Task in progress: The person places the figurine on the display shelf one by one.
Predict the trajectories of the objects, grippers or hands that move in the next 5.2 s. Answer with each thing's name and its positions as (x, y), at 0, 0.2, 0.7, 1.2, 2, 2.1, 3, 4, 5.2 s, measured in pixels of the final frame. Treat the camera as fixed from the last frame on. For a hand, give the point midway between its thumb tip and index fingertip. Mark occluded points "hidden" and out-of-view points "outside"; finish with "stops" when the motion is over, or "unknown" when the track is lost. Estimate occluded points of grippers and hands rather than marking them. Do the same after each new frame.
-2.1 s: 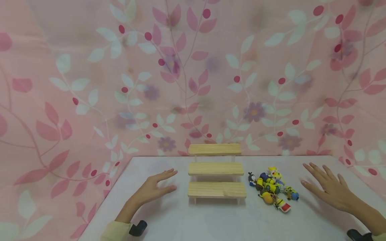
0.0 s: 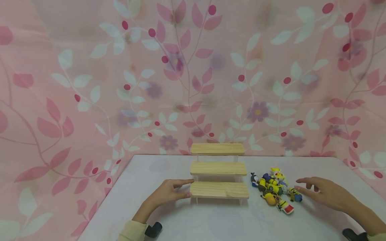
yellow minion figurine with blue base: (295, 195) (295, 195) (295, 195) (295, 197) (296, 197) (295, 196) (290, 185) (250, 178) (209, 180)
right hand: (297, 188) (296, 190) (295, 196) (294, 196) (294, 196) (295, 196) (288, 185) (251, 179) (209, 180)

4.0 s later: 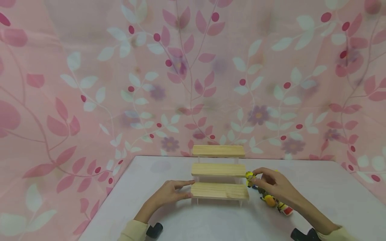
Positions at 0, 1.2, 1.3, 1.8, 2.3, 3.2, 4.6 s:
yellow minion figurine with blue base: (250, 179) (210, 180) (208, 181) (199, 184) stops
right hand: (251, 180) (210, 181) (207, 181) (199, 184) (196, 187) (201, 186) (232, 190)

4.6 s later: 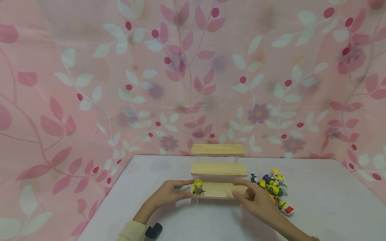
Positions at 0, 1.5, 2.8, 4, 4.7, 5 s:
minion figurine with red and white base: (286, 209) hidden (284, 206) (279, 199) (255, 193) (243, 191)
right hand: (232, 190) (274, 197) (279, 214) (274, 202) (252, 194) (242, 193)

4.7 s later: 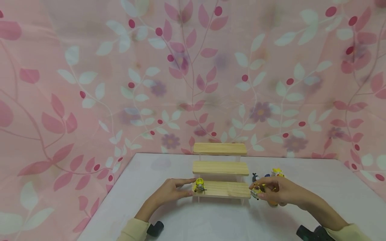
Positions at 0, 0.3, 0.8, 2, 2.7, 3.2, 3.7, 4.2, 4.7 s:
minion figurine with red and white base: (257, 191) (246, 190) (232, 187) (218, 187) (221, 187) stops
right hand: (254, 193) (244, 192) (229, 188) (216, 188) (221, 187) (228, 184) (242, 186) (256, 190) (265, 196)

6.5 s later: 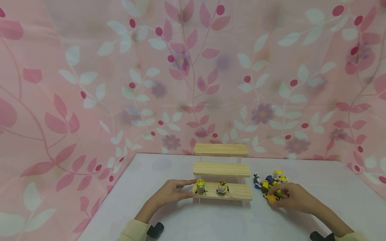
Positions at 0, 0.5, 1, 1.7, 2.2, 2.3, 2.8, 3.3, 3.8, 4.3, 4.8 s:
round orange minion figurine: (272, 198) (271, 194) (271, 190) (272, 190) (272, 190) (272, 190) (272, 189) (272, 188) (271, 184) (259, 183) (248, 186)
right hand: (270, 202) (269, 197) (269, 191) (268, 188) (268, 191) (269, 192) (269, 192) (269, 191) (267, 187) (258, 186) (246, 187)

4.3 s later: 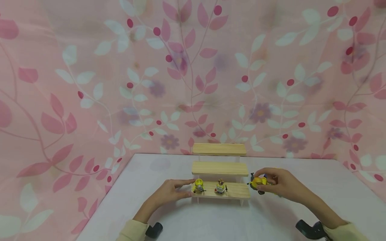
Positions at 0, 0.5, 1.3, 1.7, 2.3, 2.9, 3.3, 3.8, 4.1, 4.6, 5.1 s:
round orange minion figurine: (257, 182) (246, 185) (240, 187) stops
right hand: (256, 185) (245, 186) (238, 189) (237, 189) (243, 186) (254, 187) (258, 183) (257, 179) stops

